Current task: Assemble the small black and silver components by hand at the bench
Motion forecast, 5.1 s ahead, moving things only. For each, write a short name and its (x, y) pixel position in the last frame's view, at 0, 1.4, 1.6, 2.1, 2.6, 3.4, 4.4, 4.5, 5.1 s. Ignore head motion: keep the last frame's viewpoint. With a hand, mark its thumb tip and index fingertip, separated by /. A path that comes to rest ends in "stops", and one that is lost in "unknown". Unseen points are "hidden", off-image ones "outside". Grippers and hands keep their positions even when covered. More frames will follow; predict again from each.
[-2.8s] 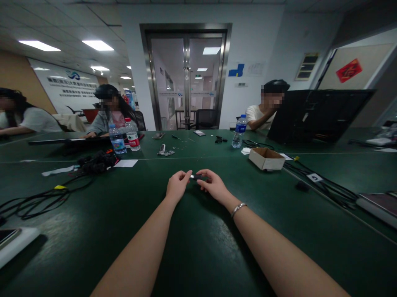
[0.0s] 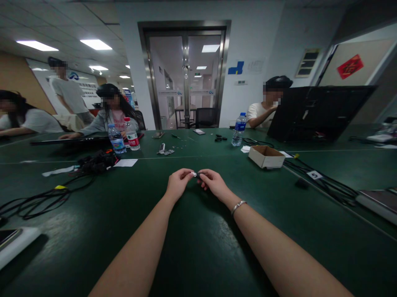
left hand: (194, 175)/(194, 173) (192, 173)/(191, 176) (192, 172)/(191, 177) (191, 171)/(190, 181) (193, 175)/(193, 172) (193, 172)/(191, 173) (215, 220)/(228, 204) (202, 291)/(228, 262) unknown

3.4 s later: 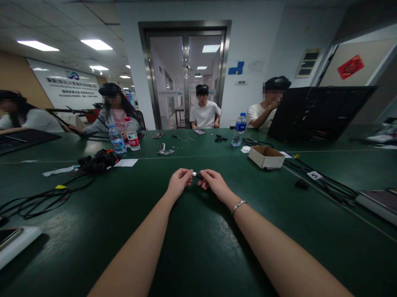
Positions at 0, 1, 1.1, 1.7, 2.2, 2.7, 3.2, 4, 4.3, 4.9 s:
left hand: (193, 172)/(191, 173) (215, 220)/(228, 204) (202, 290)/(228, 262) unknown

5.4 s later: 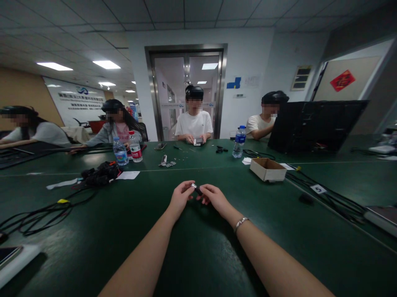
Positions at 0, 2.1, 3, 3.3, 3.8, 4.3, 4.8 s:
small black connector with silver tip: (196, 188) (309, 191) hidden hidden hidden (196, 194) (190, 190)
small black plastic housing: (306, 199) (306, 199) hidden hidden (211, 193) (199, 196) (208, 191)
right hand: (199, 187)/(198, 191) (312, 190)/(308, 190) (268, 179)/(276, 180) (267, 180)/(274, 182) (212, 193)/(213, 191) (200, 199)/(197, 194) (203, 192)/(202, 186)

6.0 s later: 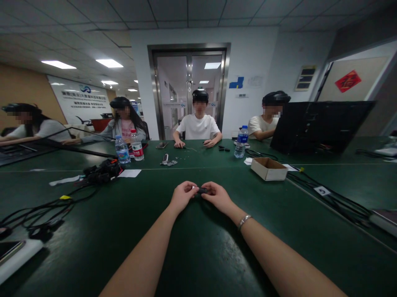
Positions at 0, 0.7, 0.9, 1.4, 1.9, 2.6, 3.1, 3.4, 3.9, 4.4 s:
right hand: (202, 195)/(201, 188) (202, 194)/(201, 188) (202, 193)/(200, 188) (202, 193)/(200, 187) (202, 187)/(199, 188) stops

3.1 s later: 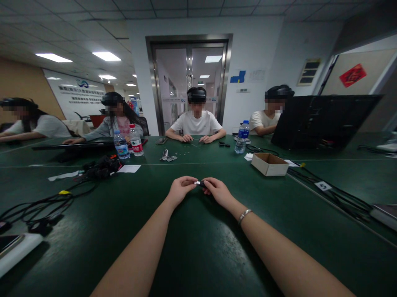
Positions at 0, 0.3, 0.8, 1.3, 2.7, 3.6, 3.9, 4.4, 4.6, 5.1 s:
left hand: (198, 185)/(197, 180) (196, 177)/(195, 182) (199, 186)/(198, 180) (198, 184)/(196, 182) (198, 181)/(196, 185) (198, 180)/(196, 186) (197, 181)/(196, 182) (197, 181)/(195, 188) (196, 179)/(193, 191) (195, 180)/(194, 179)

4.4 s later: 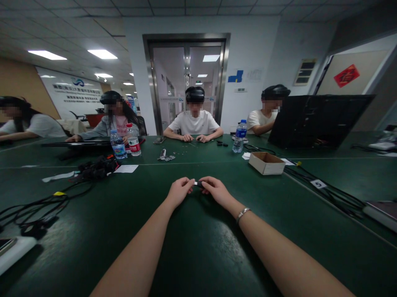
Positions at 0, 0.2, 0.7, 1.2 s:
left hand: (195, 181)/(193, 187) (194, 179)/(191, 191) (193, 180)/(192, 178) (198, 184)/(194, 189)
right hand: (201, 183)/(199, 182) (200, 186)/(197, 183) (201, 185)/(198, 182) (197, 191)/(198, 191)

